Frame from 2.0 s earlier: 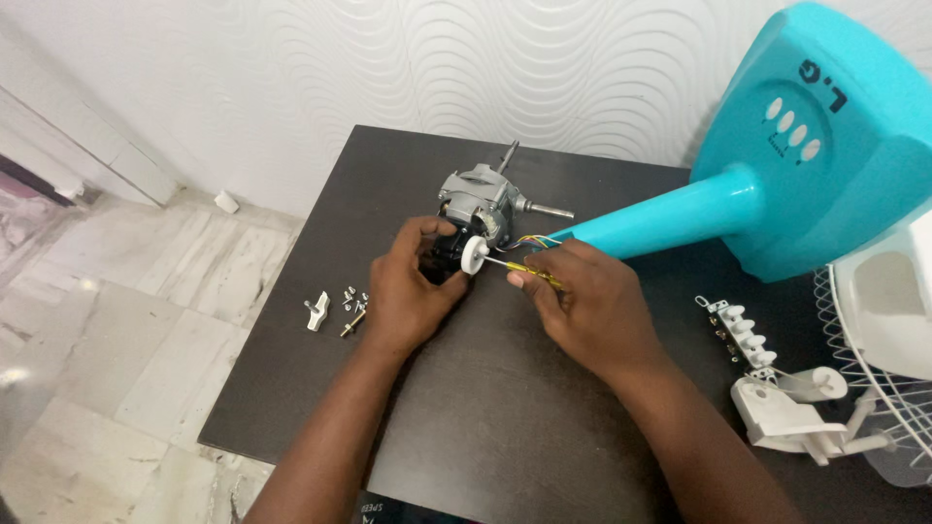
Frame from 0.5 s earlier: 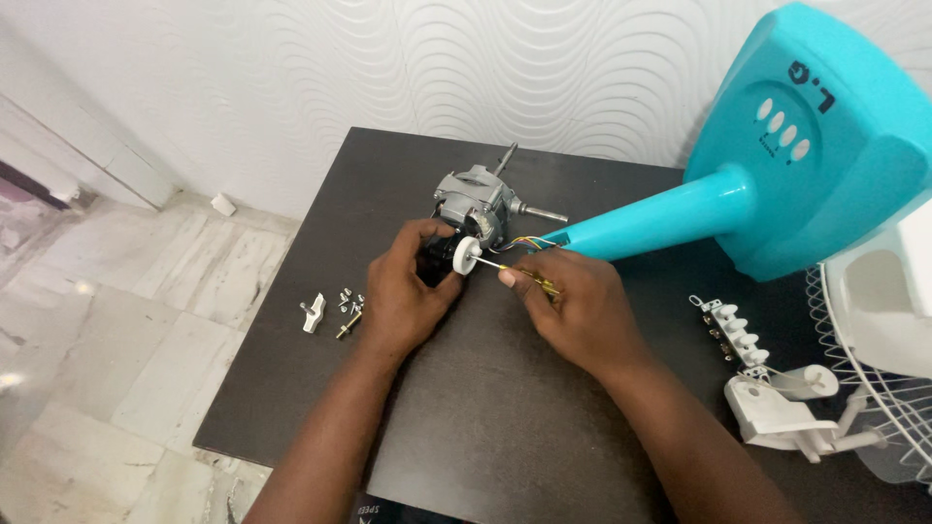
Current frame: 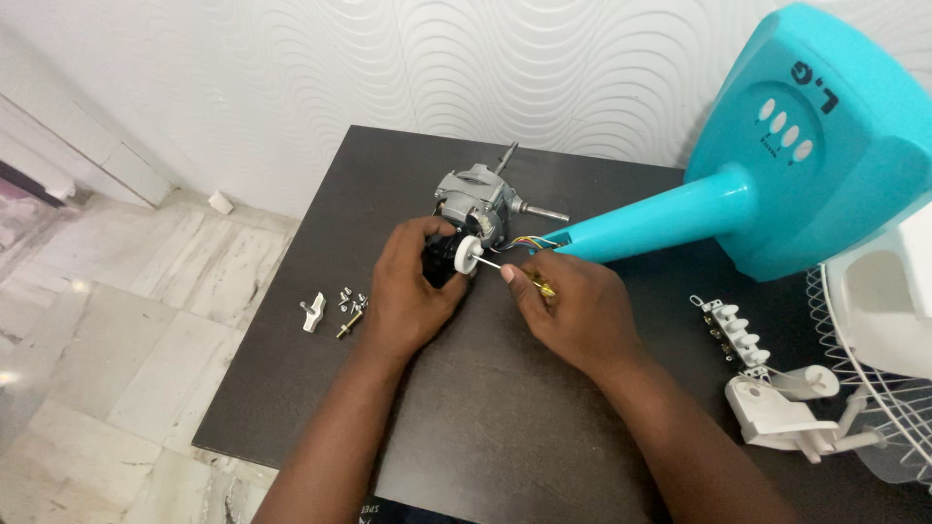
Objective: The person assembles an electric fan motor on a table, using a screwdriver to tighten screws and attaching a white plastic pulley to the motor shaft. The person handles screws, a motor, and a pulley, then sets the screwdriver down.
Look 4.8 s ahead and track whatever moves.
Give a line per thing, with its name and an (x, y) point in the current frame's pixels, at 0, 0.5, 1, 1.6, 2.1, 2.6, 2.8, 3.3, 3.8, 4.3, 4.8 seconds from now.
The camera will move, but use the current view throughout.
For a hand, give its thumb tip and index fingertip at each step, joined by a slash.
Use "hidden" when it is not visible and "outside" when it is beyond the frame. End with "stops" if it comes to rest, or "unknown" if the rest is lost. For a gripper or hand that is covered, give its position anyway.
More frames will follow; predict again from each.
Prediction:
gray fan motor with black gearbox and white pulley: (470, 215) (471, 215) (472, 212) (471, 213) (471, 212) (473, 210) (472, 210) (475, 210) (482, 211) (451, 201) (440, 211)
yellow screwdriver: (524, 278) (530, 276) (537, 270) (539, 271) (539, 270) (539, 269) (539, 270) (548, 265) (544, 263) (545, 263) (532, 260)
left hand: (468, 266)/(446, 225) (486, 274)/(451, 230) (488, 268)/(456, 231) (476, 258)/(456, 232) (462, 267)/(455, 229) (470, 259)/(456, 231) (472, 268)/(456, 229) (481, 279)/(459, 229) (476, 274)/(459, 228) (469, 263)/(449, 217) (477, 266)/(461, 233)
right hand: (504, 274)/(525, 281) (507, 270)/(531, 278) (517, 260)/(539, 272) (516, 261)/(539, 267) (515, 261)/(538, 267) (515, 259)/(541, 269) (517, 259)/(540, 267) (523, 251)/(546, 263) (522, 253)/(542, 264) (520, 250)/(538, 261) (510, 263)/(538, 272)

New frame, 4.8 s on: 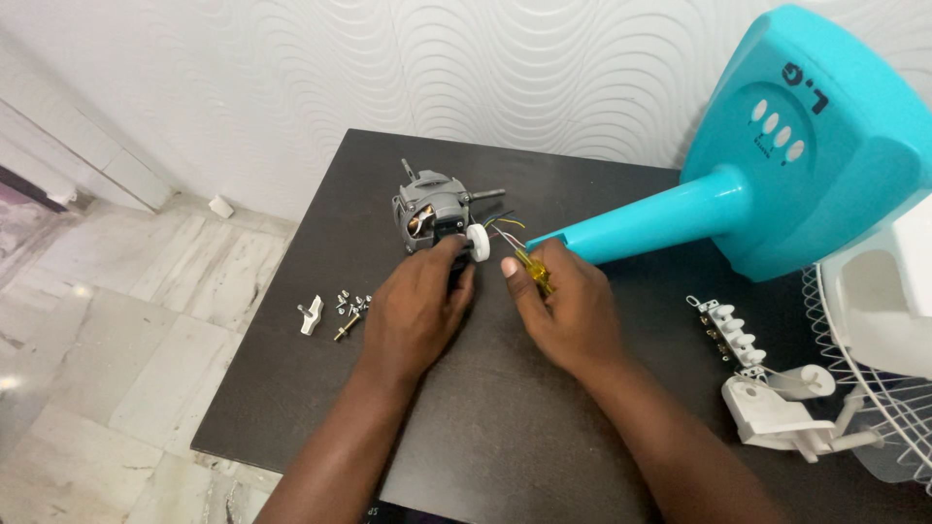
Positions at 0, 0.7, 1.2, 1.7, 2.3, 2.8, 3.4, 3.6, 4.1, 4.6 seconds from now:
gray fan motor with black gearbox and white pulley: (435, 214) (446, 219) (448, 218) (447, 219) (433, 227) (433, 225) (438, 226) (437, 223) (449, 231) (449, 231)
yellow screwdriver: (527, 262) (521, 271) (518, 272) (511, 275) (508, 300) (511, 303) (529, 308) stops
left hand: (472, 269)/(456, 236) (462, 274)/(461, 243) (461, 259)/(444, 245) (461, 261)/(451, 241) (451, 263)/(443, 249) (451, 264)/(448, 248) (456, 266)/(442, 225) (460, 268)/(437, 222) (468, 276)/(455, 231) (597, 332)/(608, 303)
right hand: (506, 265)/(533, 274) (496, 284)/(527, 288) (495, 280)/(530, 294) (504, 282)/(522, 289) (503, 315)/(520, 302) (501, 316)/(519, 296) (523, 358)/(529, 289) (546, 381)/(553, 294) (591, 409)/(597, 329) (673, 427)/(672, 393)

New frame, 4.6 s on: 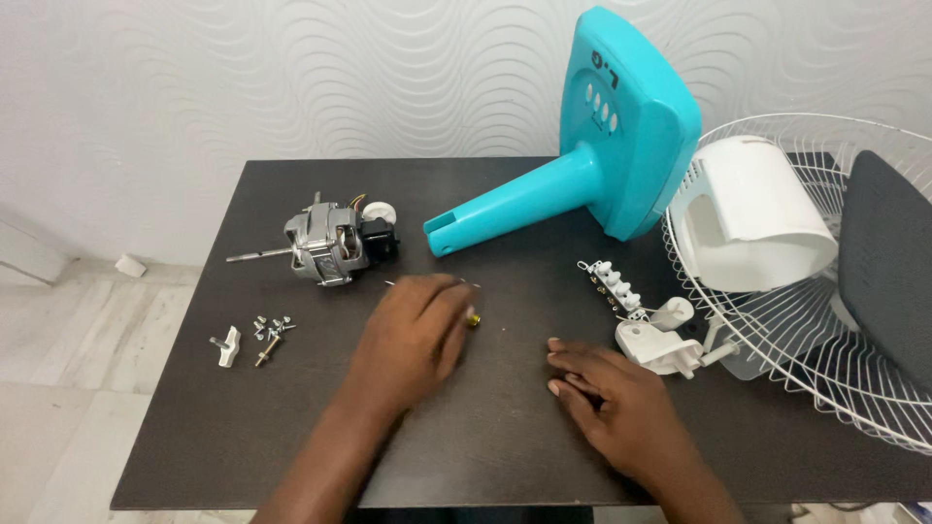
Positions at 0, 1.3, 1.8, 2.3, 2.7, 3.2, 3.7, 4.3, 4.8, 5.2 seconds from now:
white plastic neck bracket: (655, 348) (636, 362) (556, 311) (563, 310) (568, 308) stops
left hand: (467, 315)/(470, 287) (612, 362)/(602, 314) (538, 305)/(524, 278) (545, 312)/(528, 277) (558, 314)/(547, 288) stops
right hand: (553, 387)/(550, 358) (699, 383)/(715, 365) (699, 382)/(713, 364) (689, 390)/(704, 369) (677, 382)/(693, 356) (670, 380)/(692, 362) (668, 380)/(696, 358) (670, 374)/(695, 347) (673, 378)/(703, 363) (670, 376)/(694, 360)

